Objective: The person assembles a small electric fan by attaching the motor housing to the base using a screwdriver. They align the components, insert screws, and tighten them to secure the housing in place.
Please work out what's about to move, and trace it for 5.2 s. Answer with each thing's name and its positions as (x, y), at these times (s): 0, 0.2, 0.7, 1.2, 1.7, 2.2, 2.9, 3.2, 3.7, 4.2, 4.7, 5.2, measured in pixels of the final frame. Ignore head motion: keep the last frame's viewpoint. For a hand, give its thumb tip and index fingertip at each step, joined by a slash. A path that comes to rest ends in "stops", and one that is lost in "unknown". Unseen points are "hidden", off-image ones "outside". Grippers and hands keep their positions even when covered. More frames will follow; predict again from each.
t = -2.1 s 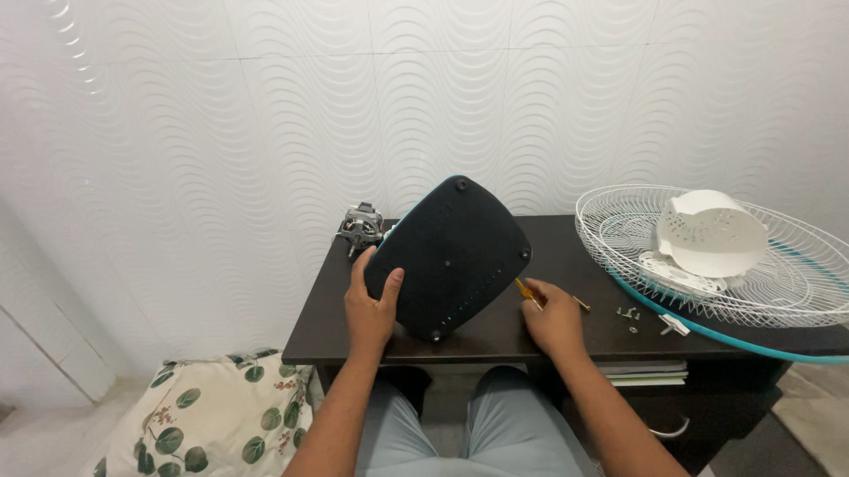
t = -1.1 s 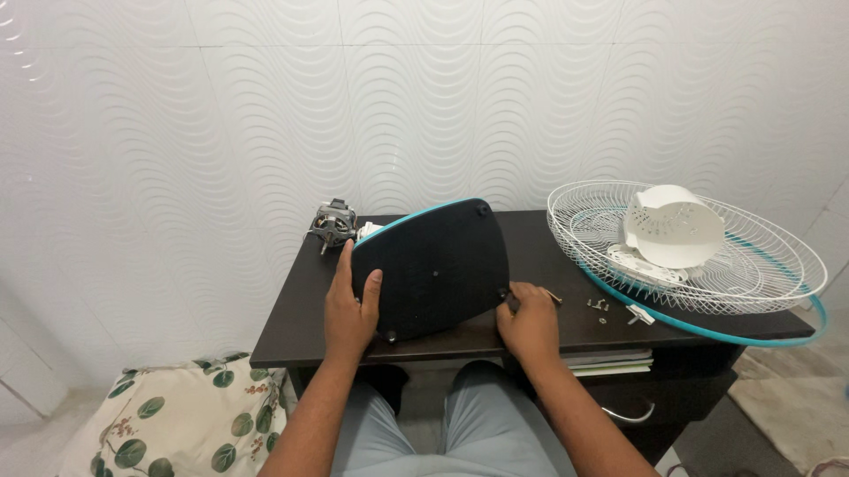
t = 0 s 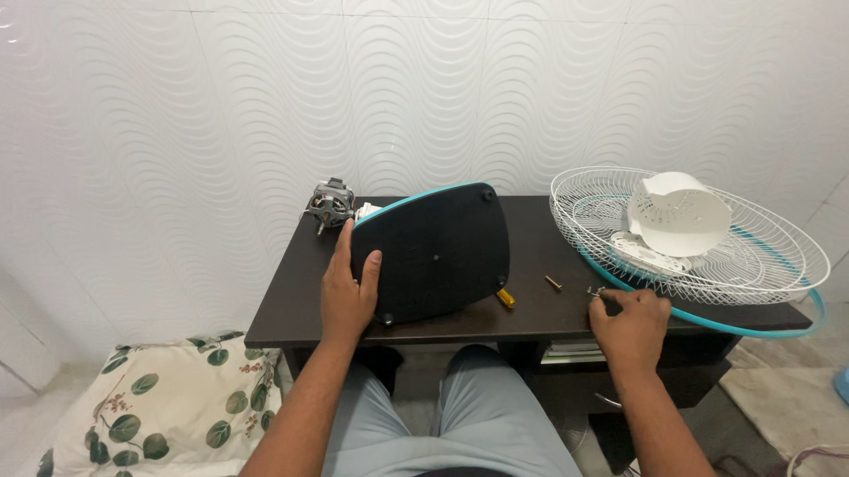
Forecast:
small silver screw: hidden hidden hidden hidden hidden hidden hidden hidden hidden hidden (582, 294) (395, 253)
right hand: (595, 301)/(604, 294) (595, 304)/(602, 296) (594, 301)/(601, 293) (585, 291)/(594, 292) (586, 291)/(591, 294) (589, 301)/(586, 293) (632, 305)/(628, 299) (614, 315)/(608, 307) (616, 310)/(610, 301) (615, 311)/(609, 301) (583, 300)/(587, 290) (398, 258)/(398, 243)

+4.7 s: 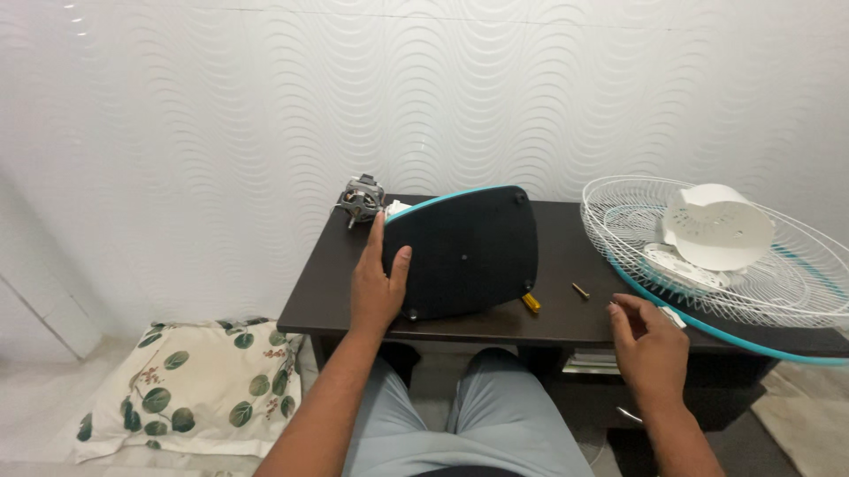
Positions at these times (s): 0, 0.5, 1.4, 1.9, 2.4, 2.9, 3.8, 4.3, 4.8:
black and teal fan base: (463, 254) (457, 255) (465, 253) (460, 261) (464, 254) (469, 244) (487, 244) (496, 251) (489, 254)
small silver screw: (613, 303) (431, 250) (389, 234) (399, 234) (409, 233) (418, 233) stops
left hand: (407, 246)/(378, 211) (399, 247)/(377, 215) (405, 250)/(382, 217) (408, 248)/(385, 217) (408, 248)/(388, 215) (417, 248)/(398, 215) (419, 248)/(405, 210) (425, 249)/(407, 213) (426, 248)/(410, 214)
right hand: (614, 309)/(619, 299) (431, 255)/(432, 241) (390, 240)/(390, 228) (391, 233)/(392, 218) (394, 232)/(394, 216) (399, 233)/(413, 216) (413, 237)/(413, 224) (417, 235)/(418, 225) (423, 240)/(429, 230)

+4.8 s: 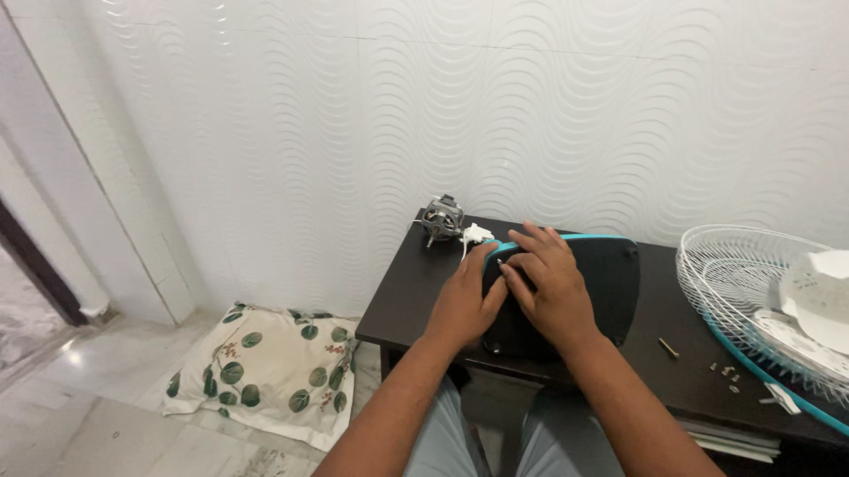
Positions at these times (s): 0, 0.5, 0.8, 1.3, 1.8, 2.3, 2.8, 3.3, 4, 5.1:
black and teal fan base: (573, 294) (555, 300) (557, 298) (564, 300) (566, 288) (568, 286) (568, 285) (569, 288) (565, 291) (561, 287)
yellow-handled screwdriver: hidden hidden (621, 350) (648, 281) (557, 302) (554, 303) (551, 300) (545, 296) (544, 292) (541, 284)
left hand: (506, 277)/(492, 241) (506, 277)/(500, 237) (507, 277)/(497, 242) (526, 267)/(516, 234) (542, 277)/(538, 231) stops
right hand: (505, 270)/(512, 261) (615, 349)/(641, 320) (612, 347)/(631, 324) (653, 292)/(655, 293) (544, 301)/(557, 291) (542, 301)/(553, 293) (540, 303)/(550, 291) (540, 302)/(556, 290) (546, 302)/(556, 291) (542, 296)/(554, 289)

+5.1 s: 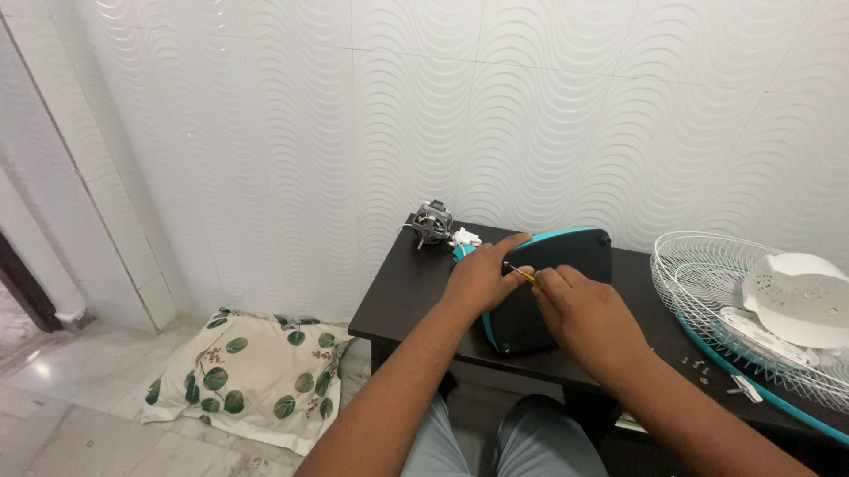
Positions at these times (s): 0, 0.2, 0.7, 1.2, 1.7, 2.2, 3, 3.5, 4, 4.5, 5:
right hand: (530, 288)/(541, 282) (534, 285)/(541, 294) (530, 281)/(535, 276) (535, 295)/(533, 276) (534, 290)/(537, 277) (538, 278)/(544, 272) (535, 282)/(534, 268) (543, 291)/(527, 268) (537, 283)/(538, 269) (533, 272)/(537, 279) (525, 272)/(524, 283)

